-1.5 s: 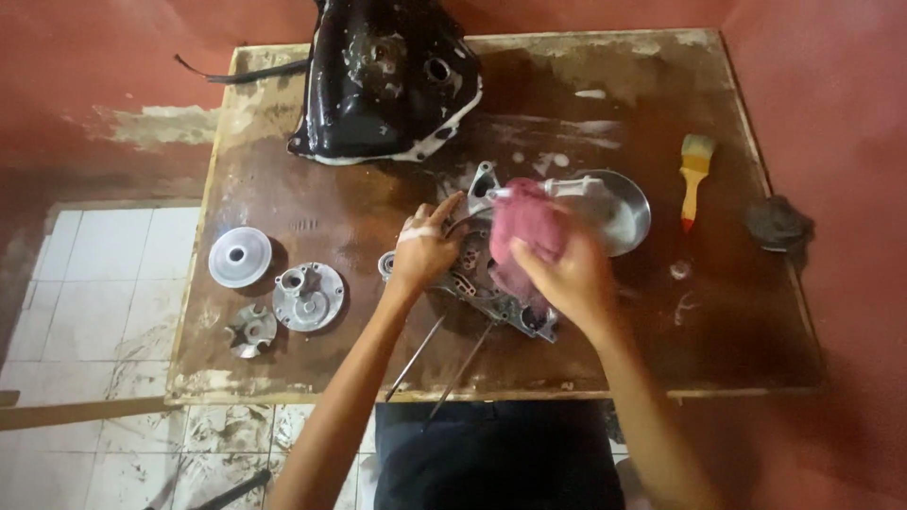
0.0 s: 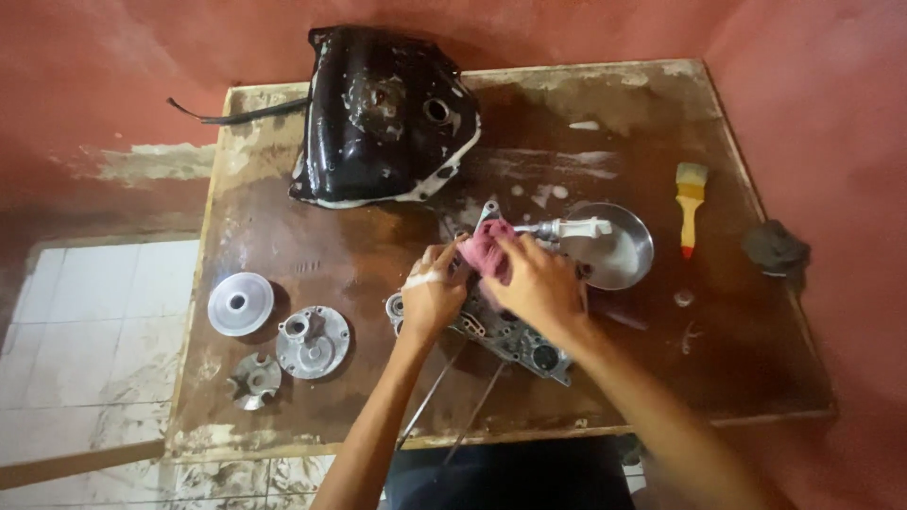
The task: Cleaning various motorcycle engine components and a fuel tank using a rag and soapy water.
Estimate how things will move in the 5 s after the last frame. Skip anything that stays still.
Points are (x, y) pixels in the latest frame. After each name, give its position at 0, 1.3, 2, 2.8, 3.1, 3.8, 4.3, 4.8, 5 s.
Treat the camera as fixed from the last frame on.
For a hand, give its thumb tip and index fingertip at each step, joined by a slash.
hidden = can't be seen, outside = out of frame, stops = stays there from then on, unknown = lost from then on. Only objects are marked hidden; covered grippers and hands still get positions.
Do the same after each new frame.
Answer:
pink rag: (486, 249) (505, 321) (482, 305) (457, 236) (480, 221) (412, 311) (425, 260) (399, 267) (411, 306)
silver crankcase half with long studs: (493, 300) (499, 287) (503, 283) (499, 297) (507, 300) (517, 287) (516, 304) (519, 295) (517, 290)
left hand: (468, 267)/(463, 234) (472, 261)/(463, 233) (471, 259)/(454, 235) (463, 273)/(444, 239) (461, 299)/(424, 266) (446, 313)/(417, 288) (454, 319)/(407, 284) (443, 323)/(405, 287) (440, 324)/(403, 288)
right hand: (484, 288)/(495, 249) (510, 336)/(517, 308) (501, 319)/(494, 291) (461, 253)/(472, 219) (482, 239)/(494, 203) (426, 301)/(423, 276) (419, 283)/(418, 259) (402, 289)/(412, 264) (405, 318)/(404, 290)

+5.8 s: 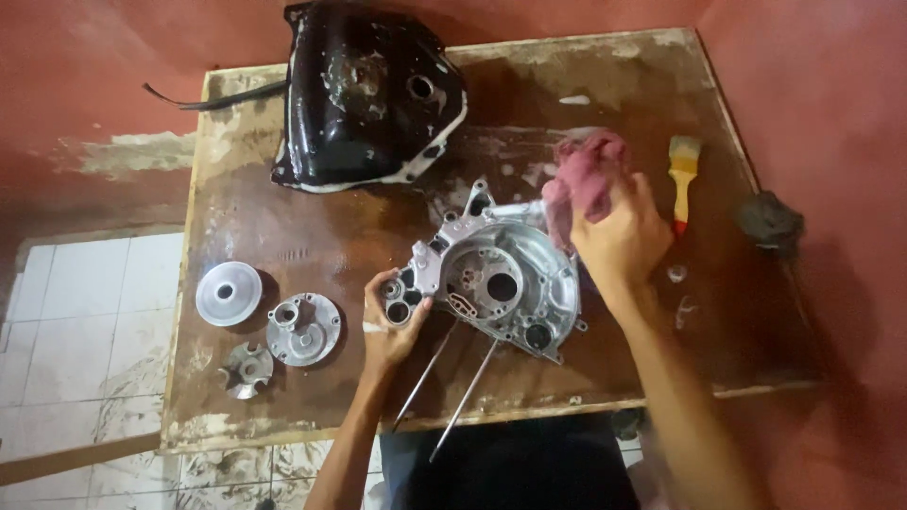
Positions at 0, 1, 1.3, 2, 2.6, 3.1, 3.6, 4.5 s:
pink rag: (584, 177) (509, 244) (502, 216) (455, 248) (517, 207) (485, 280) (520, 236) (471, 294)
left hand: (428, 302)/(390, 273) (423, 301)/(387, 273) (423, 300)/(388, 273) (420, 299)/(385, 274) (423, 302)/(387, 276) (421, 301)/(387, 275) (422, 298)/(383, 273) (447, 268)/(428, 234)
right hand: (544, 203)/(572, 183) (513, 257)/(520, 227) (518, 226)/(521, 197) (482, 253)/(475, 222) (508, 250)/(505, 219) (508, 290)/(489, 268) (516, 260)/(521, 240) (499, 288)/(482, 269)

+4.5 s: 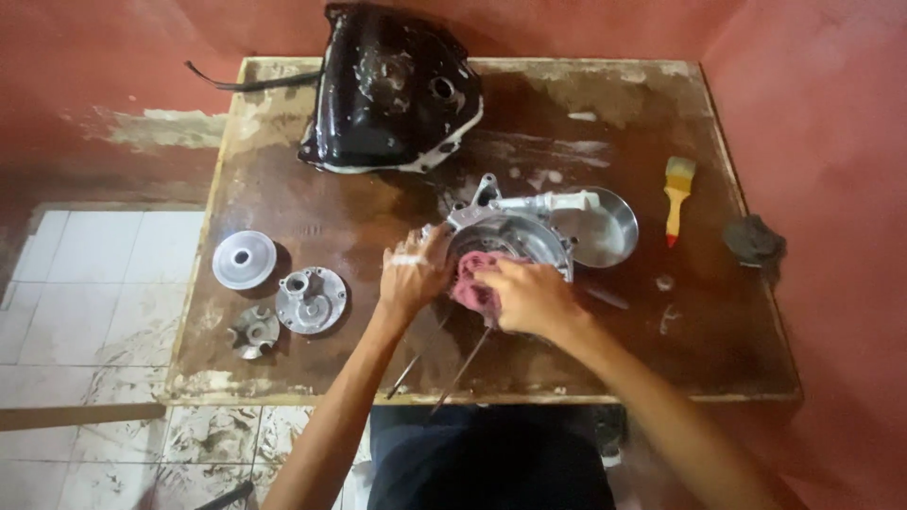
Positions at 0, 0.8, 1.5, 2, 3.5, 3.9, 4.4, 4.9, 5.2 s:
pink rag: (476, 283) (491, 259) (474, 293) (530, 258) (487, 199) (452, 216) (437, 234) (455, 203) (443, 213)
silver crankcase half with long studs: (499, 258) (492, 271) (498, 263) (492, 268) (498, 275) stops
left hand: (456, 257)/(442, 224) (452, 257)/(440, 229) (452, 257)/(444, 229) (450, 258)/(447, 236) (451, 263)/(439, 227) (452, 270)/(425, 225) (445, 272)/(419, 232) (451, 275)/(423, 242) (454, 272)/(418, 247)
right hand: (503, 280)/(488, 261) (498, 277)/(488, 262) (478, 295)/(491, 279) (509, 275)/(525, 261) (472, 235)/(488, 216) (451, 229)/(465, 208) (438, 236)/(446, 215) (439, 226)/(449, 202) (438, 239)/(446, 210)

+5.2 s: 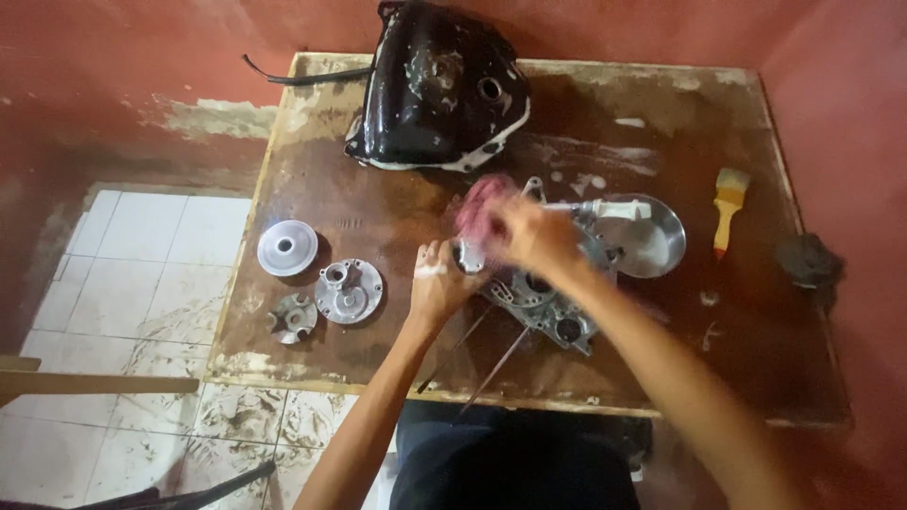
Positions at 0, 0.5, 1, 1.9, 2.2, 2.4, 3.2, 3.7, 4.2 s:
pink rag: (483, 210) (546, 274) (531, 257) (527, 277) (541, 239) (530, 265) (540, 232) (512, 272) (523, 272)
silver crankcase half with long studs: (536, 276) (529, 261) (529, 265) (528, 253) (526, 262) (537, 255) (529, 257) stops
left hand: (489, 269)/(454, 242) (485, 267)/(457, 236) (483, 268)/(455, 237) (484, 265)/(455, 235) (485, 260)/(454, 229) (487, 258)/(461, 230) (486, 259)/(458, 227) stops
right hand: (477, 236)/(486, 207) (538, 283)/(561, 271) (524, 310)/(528, 238) (521, 307)/(536, 258) (543, 284)/(553, 236) (542, 290)/(539, 251) (545, 277)/(543, 231) (533, 293)/(529, 250) (543, 294)/(536, 252)

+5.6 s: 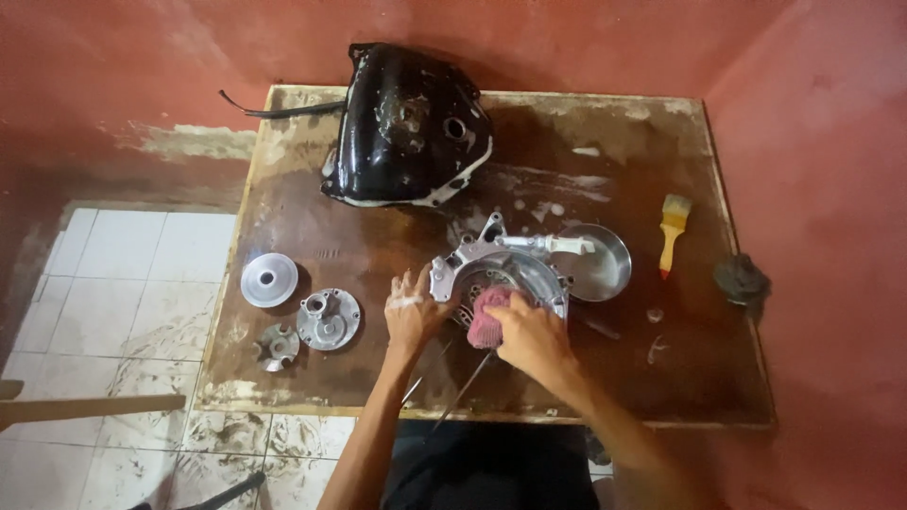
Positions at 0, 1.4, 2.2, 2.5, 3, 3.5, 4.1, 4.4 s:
pink rag: (489, 315) (520, 329) (569, 343) (584, 340) (596, 358) (607, 356) (583, 357) (581, 354)
silver crankcase half with long studs: (499, 288) (499, 291) (493, 300) (493, 300) (494, 301) (499, 299) (463, 265) (486, 264)
left hand: (456, 296)/(428, 262) (454, 298)/(428, 265) (394, 388)/(409, 353) (428, 398)/(456, 373) (445, 406)/(473, 405) (473, 435)/(495, 435) (462, 363)/(480, 352) (468, 353)/(489, 346)
right hand: (513, 331)/(496, 298) (527, 356)/(529, 311) (574, 353)/(592, 331) (589, 349)/(607, 330) (607, 365)/(626, 353) (618, 362)/(635, 359) (594, 363)/(614, 358) (592, 361)/(609, 345)

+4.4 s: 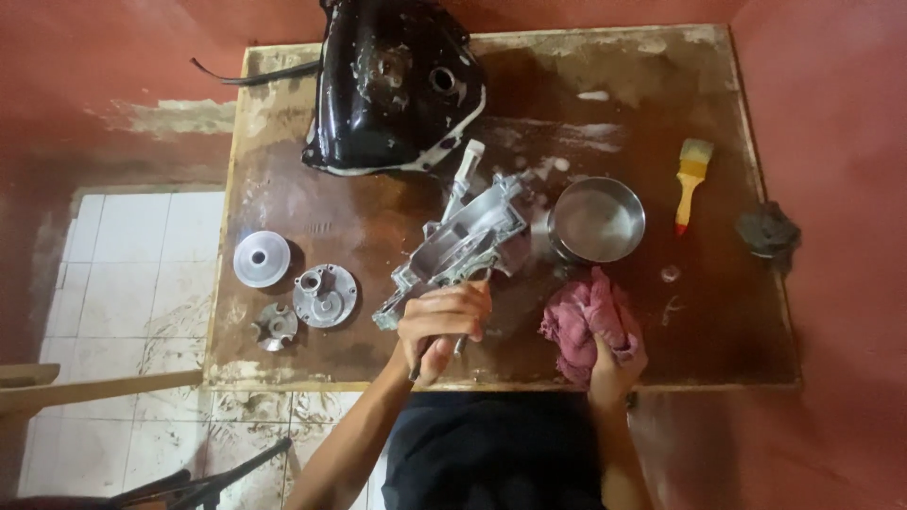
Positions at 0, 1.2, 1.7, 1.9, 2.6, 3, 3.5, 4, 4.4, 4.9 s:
pink rag: (587, 324) (542, 310) (537, 333) (573, 329) (576, 326) (580, 319) (516, 282) (521, 262) (527, 245) (480, 259)
silver crankcase half with long studs: (461, 248) (409, 253) (451, 257) (481, 254) (477, 253) stops
left hand: (449, 344)/(474, 333) (235, 184)/(248, 165) (296, 279)/(298, 261) (356, 292)/(351, 277) (402, 296)/(389, 272) (403, 309)/(419, 298) (445, 222)/(410, 203) (426, 222)/(425, 209) stops
right hand: (598, 332)/(617, 313) (550, 292)/(561, 284) (542, 313)/(529, 297) (580, 309)/(579, 285) (586, 311)/(593, 293) (592, 308)/(611, 298) (528, 294)/(545, 262) (510, 293)/(524, 249) (517, 262)/(532, 228) (503, 273)/(492, 250)

